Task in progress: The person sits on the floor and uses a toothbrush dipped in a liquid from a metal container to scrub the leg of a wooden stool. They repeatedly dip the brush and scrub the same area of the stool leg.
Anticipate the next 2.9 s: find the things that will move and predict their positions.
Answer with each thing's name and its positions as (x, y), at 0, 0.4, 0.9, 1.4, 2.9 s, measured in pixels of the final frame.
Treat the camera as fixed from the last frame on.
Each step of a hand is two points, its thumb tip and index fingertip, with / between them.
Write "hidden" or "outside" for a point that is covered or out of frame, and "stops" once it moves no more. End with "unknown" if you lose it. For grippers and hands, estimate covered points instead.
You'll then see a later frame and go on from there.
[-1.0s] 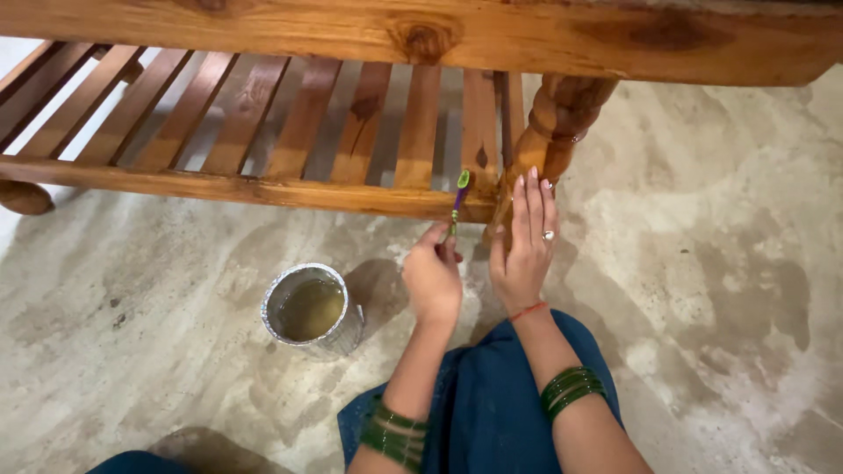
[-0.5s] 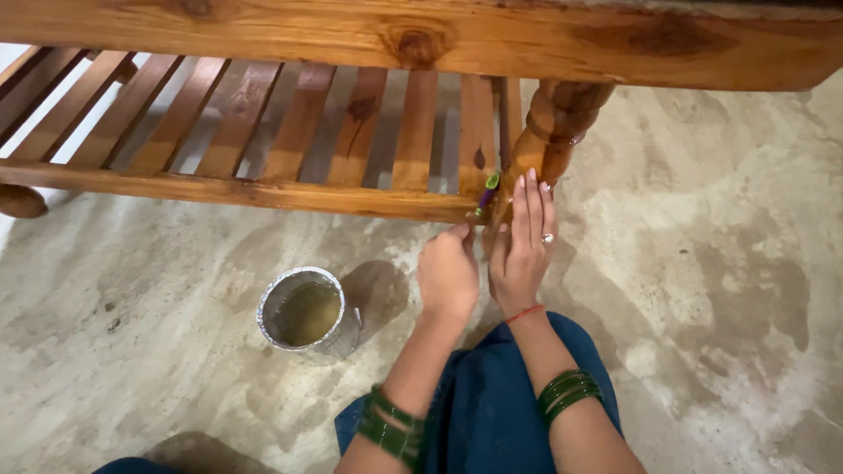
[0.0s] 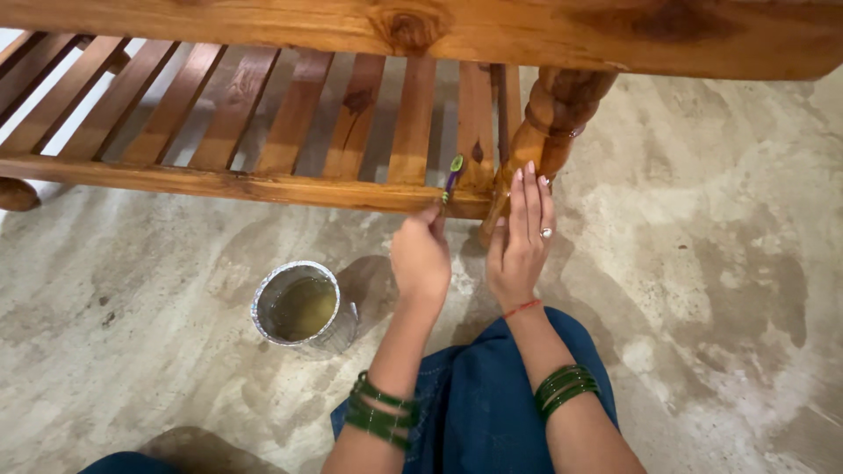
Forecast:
green and purple toothbrush: (449, 188) (464, 182) (480, 194) (481, 222) (411, 222)
left hand: (439, 221)/(442, 208) (452, 217)/(457, 212) (463, 225)/(471, 214) (458, 259)/(465, 237) (413, 254)/(405, 239)
right hand: (506, 218)/(518, 174) (506, 220)/(518, 173) (506, 219)/(516, 174) (507, 226)/(513, 177) (505, 228)/(506, 188)

